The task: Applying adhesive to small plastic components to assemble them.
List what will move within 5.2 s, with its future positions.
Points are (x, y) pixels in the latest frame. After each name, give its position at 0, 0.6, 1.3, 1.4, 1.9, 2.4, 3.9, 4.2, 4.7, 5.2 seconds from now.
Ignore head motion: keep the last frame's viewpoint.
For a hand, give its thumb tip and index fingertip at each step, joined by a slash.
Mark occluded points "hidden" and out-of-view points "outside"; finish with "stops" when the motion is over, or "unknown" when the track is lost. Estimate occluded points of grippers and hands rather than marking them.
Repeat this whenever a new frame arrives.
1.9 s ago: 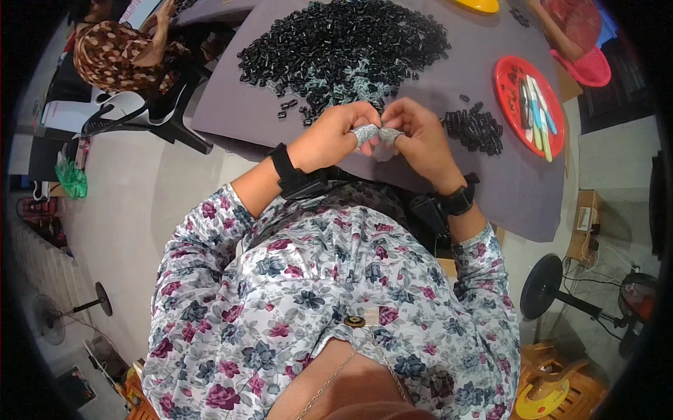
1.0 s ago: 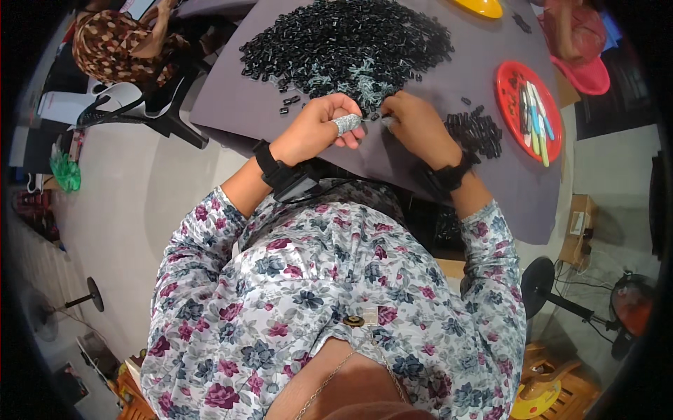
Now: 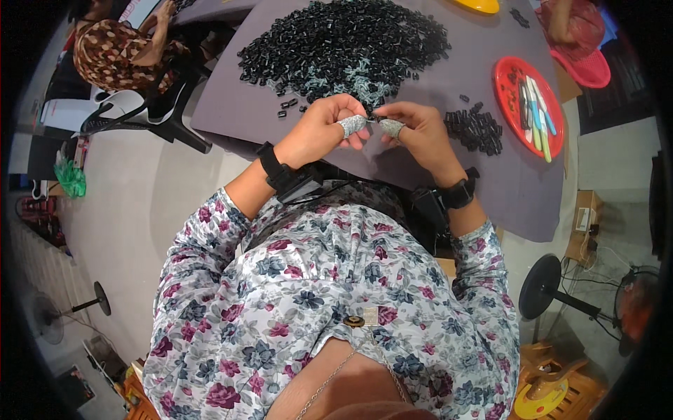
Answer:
small black plastic shell: (376, 119) (388, 124) (380, 124) (381, 124) (374, 126) (371, 133) hidden hidden hidden hidden
left hand: (359, 122)/(364, 119) (359, 117)/(365, 115) (359, 120)/(363, 118) (358, 120)/(364, 118) (363, 125)/(368, 124) (349, 127)/(369, 120) (364, 145)/(374, 123) (349, 117)/(362, 103) (391, 111)/(401, 109) (372, 111)/(391, 109)
right hand: (392, 129)/(376, 112) (392, 129)/(381, 117) (389, 132)/(382, 118) (390, 133)/(383, 121) (383, 135)/(378, 121) (385, 141)/(367, 115) (386, 158)/(392, 146) (451, 128)/(454, 112) (419, 126)/(415, 115) (401, 122)/(392, 109)

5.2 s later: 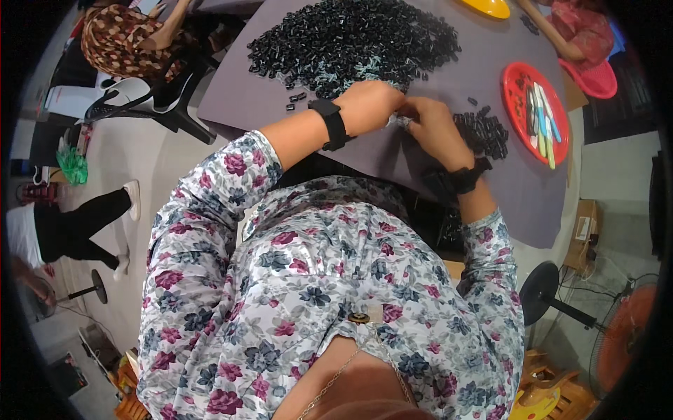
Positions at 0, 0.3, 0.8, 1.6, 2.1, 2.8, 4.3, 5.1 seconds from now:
left hand: (381, 109)/(399, 107) (386, 112)/(399, 109) (391, 118)/(398, 111) (325, 108)/(329, 104) (332, 113)/(348, 106) (352, 116)/(370, 106) (364, 116)/(379, 108) (372, 119)/(389, 118)
right hand: (409, 121)/(400, 107) (418, 118)/(411, 107) (422, 115)/(417, 106) (398, 106)/(382, 96) (408, 116)/(396, 106) (399, 109)/(391, 103) (418, 125)/(412, 112) (410, 122)/(405, 110)

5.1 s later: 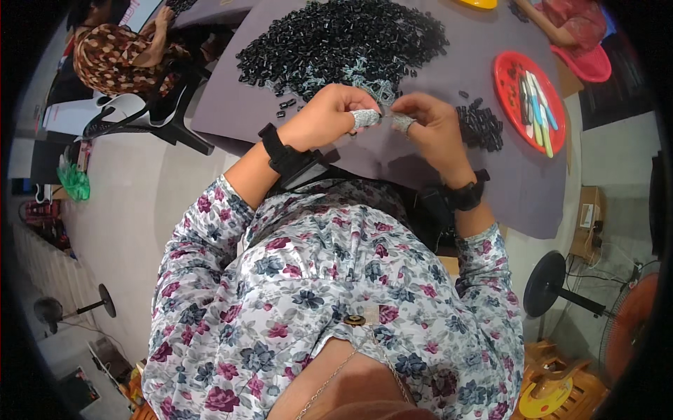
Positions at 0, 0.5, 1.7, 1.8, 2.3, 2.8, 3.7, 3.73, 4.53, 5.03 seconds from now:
black plastic shell with grey insert: (381, 115) (376, 123) (336, 107) (337, 106) (341, 112) (357, 121) (365, 124) (365, 122) hidden hidden
small black plastic shell: hidden hidden hidden hidden (349, 132) (377, 120) (369, 122) (370, 121) hidden hidden
left hand: (360, 121)/(377, 119) (365, 129)/(375, 123) (323, 110)/(332, 105) (322, 111)/(333, 105) (331, 115)/(335, 111) (341, 128)/(351, 123) (350, 128)/(363, 121) (351, 126)/(363, 119) (363, 128)/(373, 127) (370, 140)/(375, 142)
right hand: (399, 122)/(392, 109) (392, 129)/(382, 112) (373, 123)/(357, 115) (376, 124)/(359, 116) (363, 133)/(353, 129) (381, 128)/(377, 121) (380, 136)/(367, 120) (379, 136)/(367, 119) (379, 132)/(381, 120) (383, 149)/(383, 138)

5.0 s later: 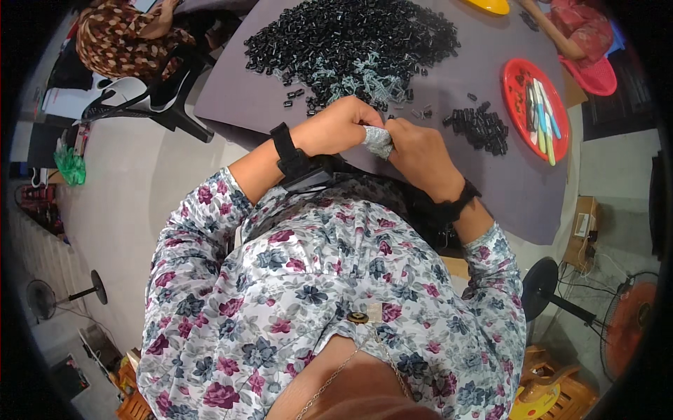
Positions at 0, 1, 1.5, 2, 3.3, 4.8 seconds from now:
left hand: (375, 135)/(380, 138) (377, 136)/(384, 144) (389, 144)/(396, 157) (415, 110)/(424, 107) (367, 106)/(376, 104) (365, 97)/(387, 94)
right hand: (387, 145)/(389, 134) (380, 146)/(391, 131) (396, 154)/(405, 146) (457, 116)/(451, 102) (430, 97)/(423, 88) (406, 105)/(397, 80)

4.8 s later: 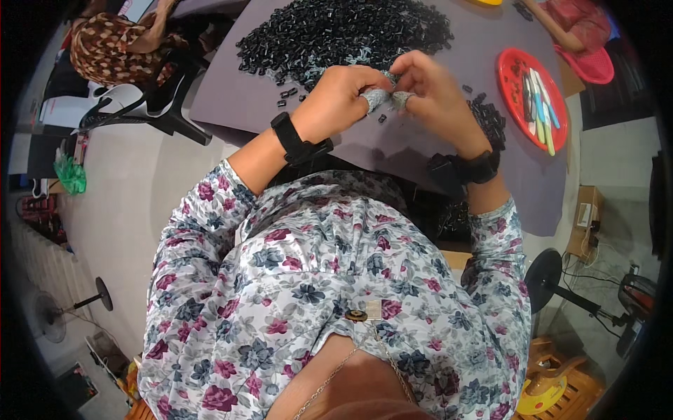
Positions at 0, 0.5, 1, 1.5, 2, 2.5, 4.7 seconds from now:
black plastic shell with grey insert: (388, 93) (379, 87) (366, 91) (345, 87) (371, 100) (372, 101) (376, 116)
left hand: (363, 93)/(385, 89) (356, 88)/(378, 80) (347, 92)/(362, 86) (332, 88)/(340, 83) (357, 103)/(367, 98) (357, 104)/(368, 100) (368, 117)/(383, 97)
right hand: (404, 99)/(394, 74) (398, 89)/(390, 70) (398, 93)/(384, 78) (366, 110)/(363, 106) (391, 105)/(381, 95) (394, 107)/(379, 95) (385, 130)/(381, 112)

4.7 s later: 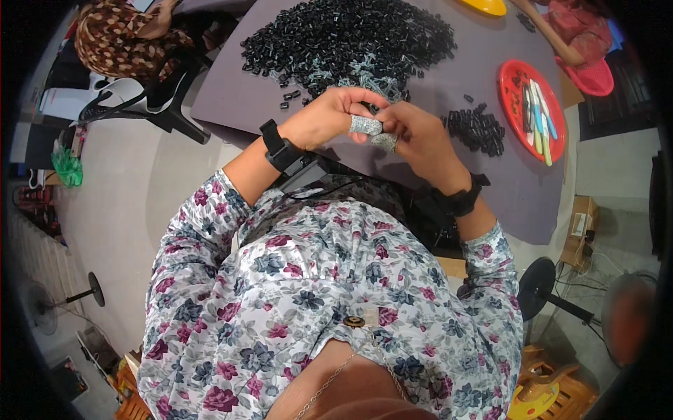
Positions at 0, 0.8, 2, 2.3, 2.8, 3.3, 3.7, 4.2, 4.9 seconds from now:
small black plastic shell: hidden hidden hidden hidden (404, 94) (380, 115) (377, 119) (377, 108) (381, 111)
left hand: (370, 124)/(386, 104) (381, 134)/(404, 111) (371, 124)/(385, 110) (364, 118)/(378, 111) (352, 116)/(364, 112) (365, 111)/(376, 109) (365, 116)/(376, 112) (364, 106)/(374, 104) (370, 112)/(376, 114)
right hand: (386, 137)/(383, 119) (384, 146)/(392, 129) (439, 140)/(442, 130) (429, 110)/(425, 101) (414, 111)/(413, 105) (395, 123)/(386, 111) (389, 122)/(385, 106) stops

